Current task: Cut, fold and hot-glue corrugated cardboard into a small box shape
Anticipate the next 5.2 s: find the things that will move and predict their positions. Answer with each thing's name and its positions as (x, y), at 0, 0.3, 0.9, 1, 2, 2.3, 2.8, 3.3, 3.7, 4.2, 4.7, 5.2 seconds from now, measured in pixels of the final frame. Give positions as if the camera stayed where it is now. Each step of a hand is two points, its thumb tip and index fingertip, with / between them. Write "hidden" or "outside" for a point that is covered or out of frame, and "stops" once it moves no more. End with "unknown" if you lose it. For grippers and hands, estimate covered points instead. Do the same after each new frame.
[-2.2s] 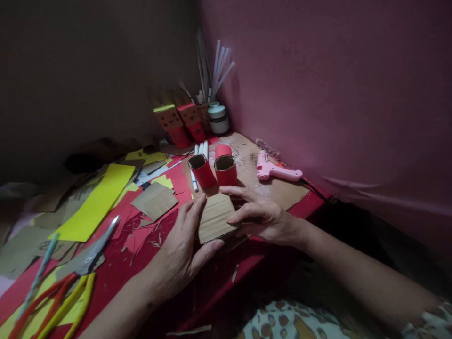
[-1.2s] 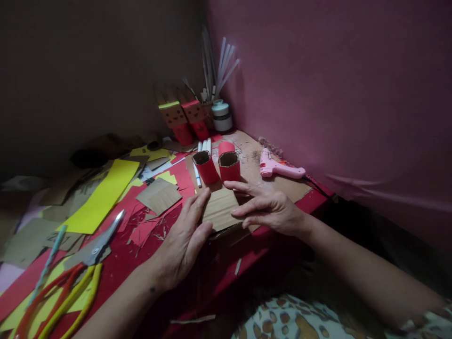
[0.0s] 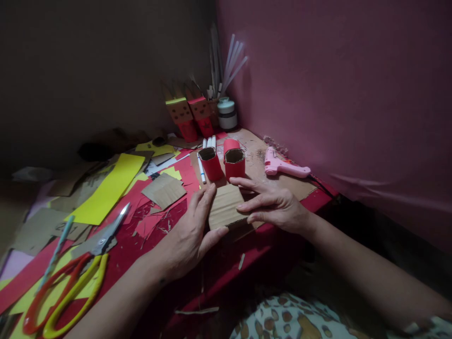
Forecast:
left hand: (220, 225)/(216, 184) (215, 222)/(216, 185) (217, 236)/(215, 233) (216, 236)/(216, 235) (211, 232)/(214, 238) (210, 230)/(212, 236) (214, 229)/(213, 234) (213, 227)/(212, 230) (214, 229)/(214, 229) (213, 230)/(213, 229) (212, 230)/(213, 231) (209, 228)/(209, 208)
right hand: (247, 223)/(238, 208) (248, 223)/(239, 208) (248, 223)/(239, 208) (248, 223)/(239, 208) (248, 224)/(240, 208) (249, 224)/(239, 209) (248, 223)/(241, 212) (255, 217)/(241, 215) (249, 216)/(239, 214) (251, 213)/(242, 214) (251, 220)/(242, 212) (251, 223)/(240, 209)

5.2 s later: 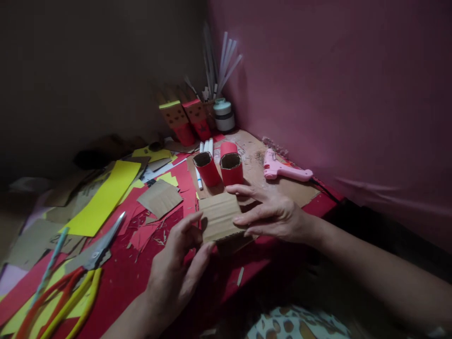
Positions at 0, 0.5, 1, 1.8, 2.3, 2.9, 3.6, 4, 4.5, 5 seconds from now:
small corrugated cardboard box: (222, 220) (219, 220) (220, 220) (212, 228) (222, 228) (255, 253) (239, 240) (235, 211) (243, 205) (214, 204)
left hand: (205, 242)/(203, 220) (201, 243)/(210, 222) (210, 245)/(211, 225) (202, 247)/(201, 210) (188, 224)/(195, 209) (206, 276)/(189, 201) unknown
right hand: (249, 236)/(235, 223) (248, 233)/(228, 222) (245, 243)/(232, 227) (219, 248)/(205, 212) (237, 239)/(224, 198) (230, 206)/(198, 225) (245, 177)/(216, 198) (250, 244)/(243, 176) (249, 234)/(245, 173) (257, 228)/(238, 210)

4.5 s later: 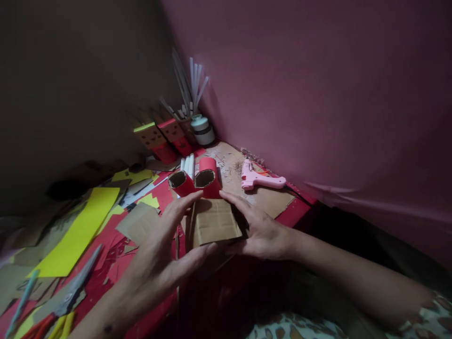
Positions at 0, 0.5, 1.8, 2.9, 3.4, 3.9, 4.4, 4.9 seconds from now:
small corrugated cardboard box: (215, 226) (190, 226) (200, 235) (193, 232) (198, 230) stops
pink hot glue gun: (258, 179) (258, 179) (257, 177) (260, 222) stops
right hand: (225, 254)/(217, 191) (236, 245)/(216, 229) (270, 185)/(255, 168) (257, 239)/(235, 218) (253, 241)/(230, 223) stops

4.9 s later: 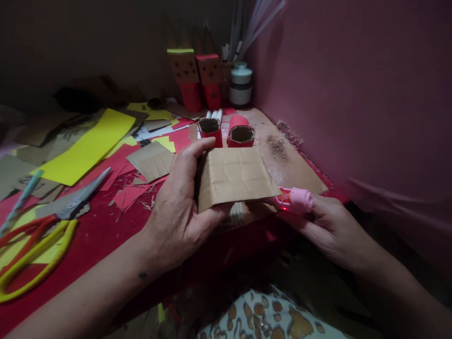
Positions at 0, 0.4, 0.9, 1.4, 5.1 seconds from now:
pink hot glue gun: (294, 200) (293, 199) (293, 201) (291, 206) (298, 230)
right hand: (280, 214)/(264, 189) (281, 212)/(263, 189) (282, 214)/(264, 192) (283, 221)/(266, 203) (303, 238)/(282, 235)

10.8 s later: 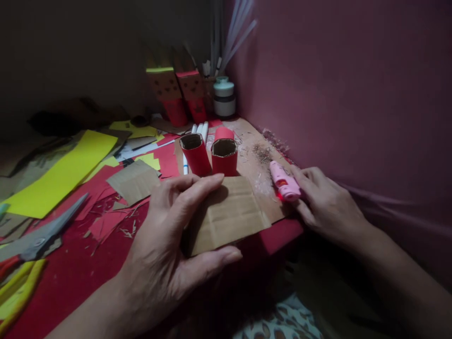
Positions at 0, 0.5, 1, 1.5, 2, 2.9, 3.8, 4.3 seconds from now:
small corrugated cardboard box: (225, 217) (212, 213) (190, 231) (211, 246) (216, 244) (217, 246) (216, 249) (218, 254)
pink hot glue gun: (285, 184) (300, 194) stops
left hand: (229, 236)/(225, 184) (201, 222)/(195, 180) (143, 244)/(151, 187) (195, 274)/(211, 236) (188, 284)/(211, 237) (188, 292)/(211, 253) (190, 294)/(216, 271) (204, 315)/(219, 234)
right hand: (294, 193)/(287, 167) (227, 266)/(234, 180) (227, 316)/(219, 184) (229, 334)/(222, 192) (232, 315)/(222, 192) (231, 304)/(221, 194) (232, 299)/(219, 193) (233, 308)/(218, 196)

